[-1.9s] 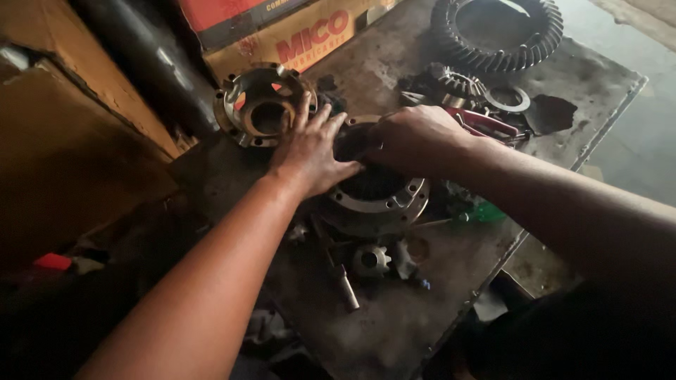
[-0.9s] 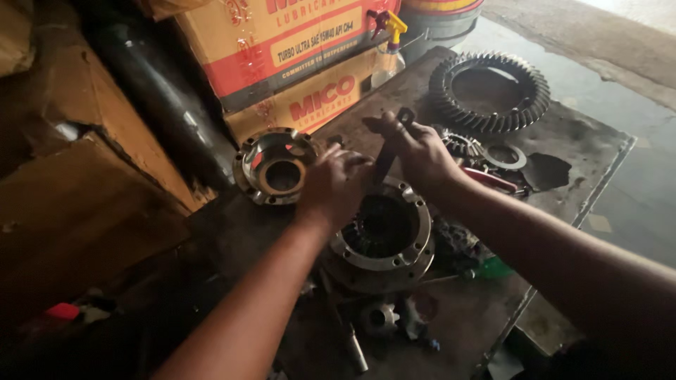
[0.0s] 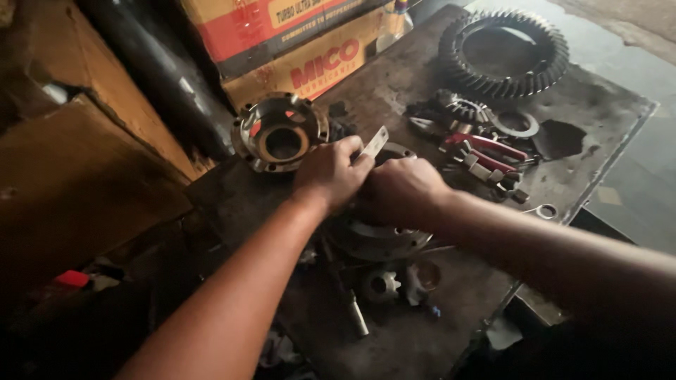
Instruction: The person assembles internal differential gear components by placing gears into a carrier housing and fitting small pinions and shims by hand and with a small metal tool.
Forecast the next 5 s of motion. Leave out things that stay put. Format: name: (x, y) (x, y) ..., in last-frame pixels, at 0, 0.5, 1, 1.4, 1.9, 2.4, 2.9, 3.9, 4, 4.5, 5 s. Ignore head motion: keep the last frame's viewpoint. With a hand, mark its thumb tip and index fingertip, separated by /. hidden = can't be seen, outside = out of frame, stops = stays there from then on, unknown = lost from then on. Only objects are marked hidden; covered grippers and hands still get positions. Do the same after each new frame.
flat metal strip tool: (372, 147) (372, 149) (359, 129) (352, 130) (348, 133) (352, 136) (386, 141) hidden hidden hidden hidden
left hand: (371, 154)/(358, 157) (370, 158)/(357, 158) (352, 149)/(344, 147) (345, 147)/(336, 148) (343, 150)/(336, 146) (347, 153)/(337, 146) (380, 173)/(366, 141) (373, 199)/(356, 142) (375, 199)/(357, 141) (372, 195)/(364, 140) (371, 194)/(363, 141)
right hand: (357, 210)/(379, 200) (357, 205)/(385, 200) (369, 215)/(381, 204) (356, 204)/(362, 189) (355, 196)/(391, 178) (373, 187)/(386, 176) (390, 145)/(388, 141) (386, 161)/(379, 151) (394, 153)/(392, 146) (392, 146)/(398, 143) (404, 152)/(394, 144)

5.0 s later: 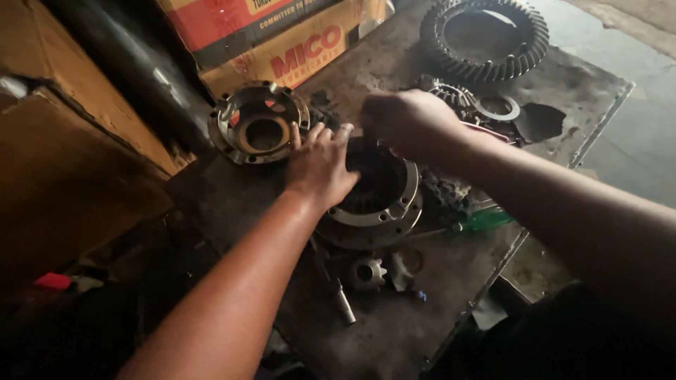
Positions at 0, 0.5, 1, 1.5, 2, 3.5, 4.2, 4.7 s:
left hand: (356, 177)/(347, 124) (357, 177)/(345, 123) (357, 174)/(341, 125) (358, 186)/(332, 133) (354, 180)/(329, 135) (356, 182)/(327, 114) stops
right hand: (388, 134)/(378, 126) (362, 134)/(359, 124) (354, 125)/(358, 122) (372, 136)/(368, 135) (364, 137)/(360, 131) (375, 130)/(373, 129) (355, 133)/(353, 124) (352, 124)/(348, 115)

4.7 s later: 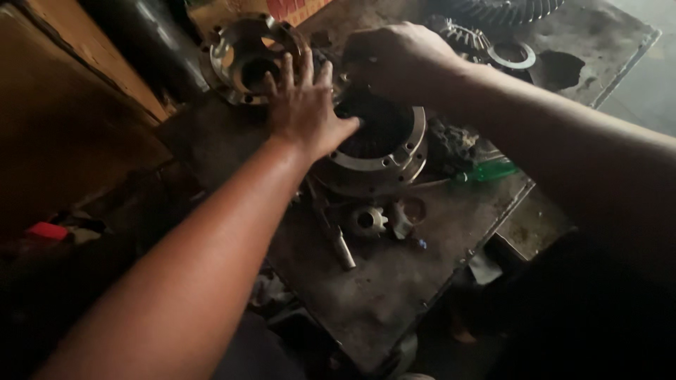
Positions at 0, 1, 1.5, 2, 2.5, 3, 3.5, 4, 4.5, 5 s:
flat metal strip tool: hidden (357, 84) (367, 76) (367, 79) (366, 82) (365, 85) (359, 85) (358, 93) (370, 79) (364, 78)
right hand: (356, 71)/(352, 61) (352, 71)/(349, 68) (374, 79)/(353, 66) (350, 80)/(343, 68) (351, 87)/(337, 69) (374, 86)/(351, 73) (357, 76)/(349, 73) (366, 90)/(350, 78) (373, 72)/(361, 68) (360, 60)/(358, 56)

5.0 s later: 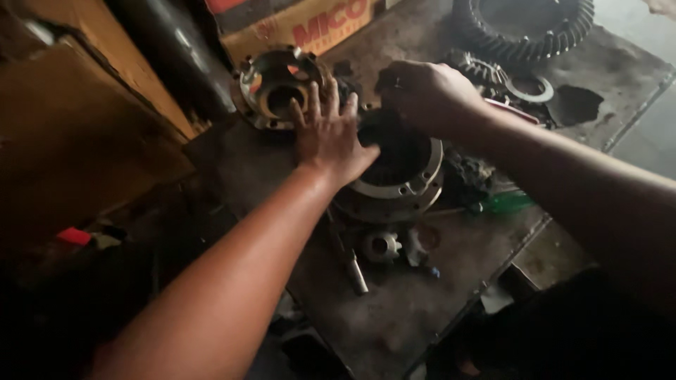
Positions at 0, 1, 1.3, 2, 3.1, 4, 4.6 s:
flat metal strip tool: (388, 106) hidden hidden (393, 88) hidden hidden hidden
flanged steel differential carrier housing: (391, 166) (396, 140) (397, 148) (387, 151) (393, 150) (386, 150) (388, 151)
left hand: (376, 152)/(352, 91) (381, 124)/(358, 76) (381, 134)/(353, 78) (375, 136)/(351, 77) (379, 137)/(347, 73) (375, 139)/(339, 76) (375, 138)/(339, 77)
right hand: (385, 90)/(383, 85) (392, 92)/(393, 81) (391, 79)/(384, 70) (391, 75)/(387, 69) (382, 74)/(381, 69) (390, 74)/(386, 72) (388, 77)/(385, 69)

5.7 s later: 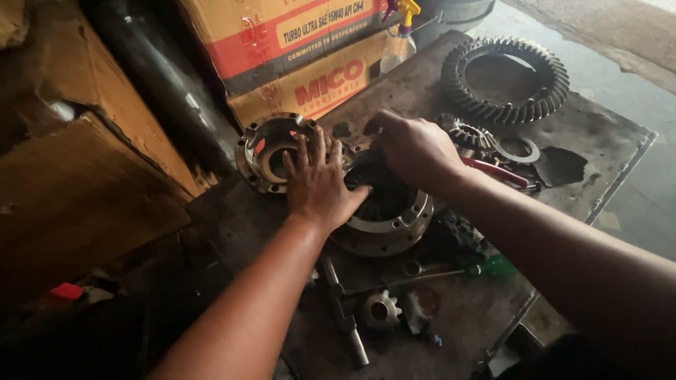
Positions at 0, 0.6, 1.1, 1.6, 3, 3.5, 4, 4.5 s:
right hand: (375, 136)/(372, 131) (380, 132)/(373, 125) (380, 129)/(373, 129) (382, 135)/(376, 128) (359, 149)/(350, 137) (361, 146)/(355, 137) (360, 142)/(356, 136) (360, 139)/(351, 133)

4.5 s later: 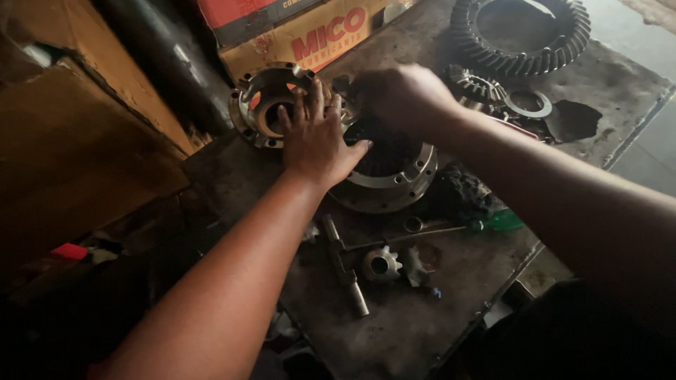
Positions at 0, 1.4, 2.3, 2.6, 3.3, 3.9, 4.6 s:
flat metal strip tool: hidden (388, 110) (364, 114) (402, 108) hidden hidden hidden
left hand: (369, 146)/(332, 89) (367, 150)/(332, 92) (366, 149)/(333, 93) (366, 148)/(334, 91) (368, 150)/(338, 95) (366, 152)/(337, 100) (350, 146)/(328, 99)
right hand: (363, 94)/(354, 88) (392, 109)/(380, 101) (361, 106)/(355, 100) (403, 101)/(397, 99) (413, 131)/(406, 127) (415, 127)/(411, 118) (342, 135)/(341, 112)

